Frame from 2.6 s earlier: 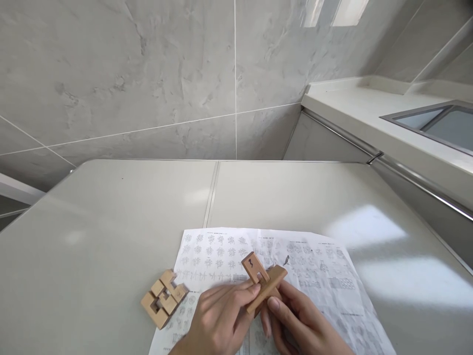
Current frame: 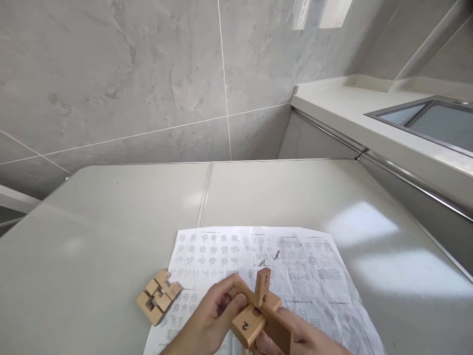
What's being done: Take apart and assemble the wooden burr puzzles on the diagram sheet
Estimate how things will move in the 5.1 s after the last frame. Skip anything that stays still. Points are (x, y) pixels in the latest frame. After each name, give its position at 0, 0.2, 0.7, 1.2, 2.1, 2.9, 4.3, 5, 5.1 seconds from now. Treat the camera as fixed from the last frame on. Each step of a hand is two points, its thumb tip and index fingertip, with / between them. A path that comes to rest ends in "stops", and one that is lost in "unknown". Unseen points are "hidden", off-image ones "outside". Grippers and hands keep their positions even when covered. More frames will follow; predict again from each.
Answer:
flat notched wooden slat marked 1: (260, 301) (256, 302) (251, 299) (256, 285) (315, 235) stops
flat slotted wooden slat marked 2: (256, 318) (253, 318) (251, 304) (263, 292) (315, 230) (317, 234) stops
flat wooden slat with T-shaped notch: (266, 316) (263, 316) (262, 309) (270, 289) (318, 233) stops
left hand: (249, 293)/(251, 313) (244, 289)/(248, 305) (241, 278)/(247, 300) (248, 278)/(257, 288) (249, 280)/(255, 287) (252, 281)/(257, 288) (176, 297)/(148, 276) (174, 294)/(148, 281) (173, 294)/(147, 281)
right hand: (249, 348)/outside (248, 345)/outside (251, 345)/outside (264, 328)/(255, 354) (312, 236)/(311, 241) (308, 239)/(308, 248) (284, 251)/(289, 264) stops

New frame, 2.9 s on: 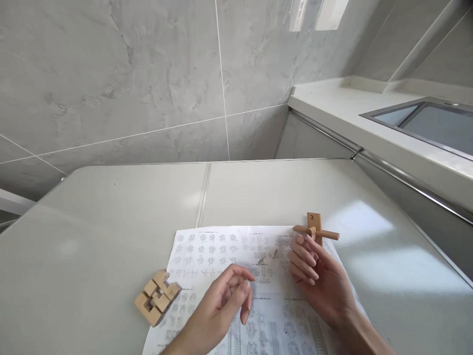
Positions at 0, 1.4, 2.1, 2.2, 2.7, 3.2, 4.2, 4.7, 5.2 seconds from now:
pale notched wooden block: (147, 309) (145, 313) (146, 311) (146, 311) (178, 297) (235, 284) (233, 277) (233, 274) (243, 291)
pale notched wooden block marked 2: (157, 295) (156, 299) (156, 298) (156, 297) (187, 285) (244, 279) (240, 264) stops
pale notched wooden block: (166, 284) (165, 286) (165, 286) (165, 285) (197, 276) (253, 277) (252, 278) (249, 274) (244, 283)
left hand: (250, 280)/(256, 287) (175, 297)/(146, 277) (173, 294)/(146, 282) (172, 295)/(145, 282) (197, 287)/(180, 264) (251, 297)/(251, 258) (244, 304)/(240, 263) (248, 299)/(240, 255) (262, 330)/(252, 271)
right hand: (305, 237)/(306, 246) (282, 249)/(287, 263) (281, 249)/(286, 263) (282, 249)/(286, 263) (281, 249)/(286, 263) (282, 248)/(284, 260) (252, 293)/(253, 288) (263, 283)/(249, 270) (261, 289)/(252, 284)

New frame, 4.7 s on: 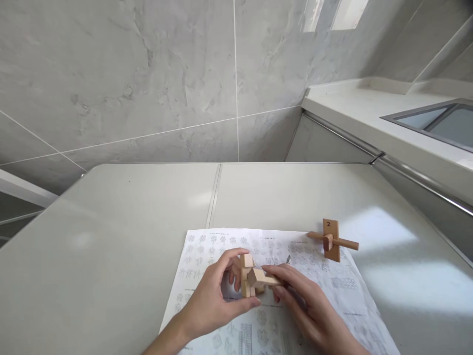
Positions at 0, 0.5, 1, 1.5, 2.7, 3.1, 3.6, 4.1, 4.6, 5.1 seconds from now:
pale notched wooden block: (247, 276) (258, 296) (261, 297) (260, 298) (243, 268) (249, 275) (255, 284) (258, 290) (261, 297) (262, 302)
pale notched wooden block marked 2: (259, 286) (259, 286) (259, 286) (259, 286) (258, 272) (268, 287) (271, 285) (270, 289) (270, 294) (269, 298)
pale notched wooden block: (264, 278) (259, 288) (260, 286) (260, 286) (242, 259) (247, 264) (252, 273) (256, 278) (258, 285) (260, 289)
left hand: (261, 303)/(252, 257) (277, 338)/(265, 275) (258, 289)/(263, 276) (255, 286)/(265, 276) (255, 284)/(245, 250) (262, 294)/(246, 253) (270, 306)/(260, 262) (273, 316)/(265, 271) (272, 326)/(268, 273) (271, 327)/(270, 280)
right hand: (277, 288)/(263, 274) (275, 294)/(266, 289) (275, 288)/(268, 283) (277, 288)/(269, 285) (269, 291)/(262, 287) (271, 287)/(264, 284) (277, 290)/(272, 283) (279, 291)/(270, 282) (279, 296)/(269, 292) (279, 307)/(267, 299)

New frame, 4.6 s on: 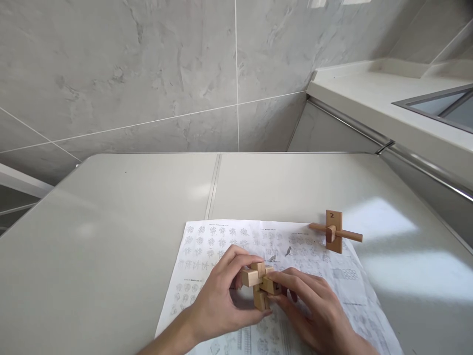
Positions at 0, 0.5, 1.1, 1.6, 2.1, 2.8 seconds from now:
pale notched wooden block: (259, 288) (261, 292) (261, 297) (261, 303) (260, 299) (293, 235)
pale notched wooden block marked 2: (269, 285) (268, 290) (269, 296) (269, 304) (267, 301) (295, 239)
pale notched wooden block: (256, 276) (259, 279) (256, 284) (255, 293) (254, 291) (291, 231)
left hand: (271, 316)/(267, 265) (270, 317)/(269, 271) (274, 343)/(268, 271) (275, 353)/(271, 280) (276, 354)/(270, 276) (261, 291)/(253, 254)
right hand: (279, 288)/(268, 283) (279, 299)/(266, 290) (275, 292)/(271, 294) (271, 289)/(269, 312) (271, 285)/(272, 313) (296, 241)/(298, 264)

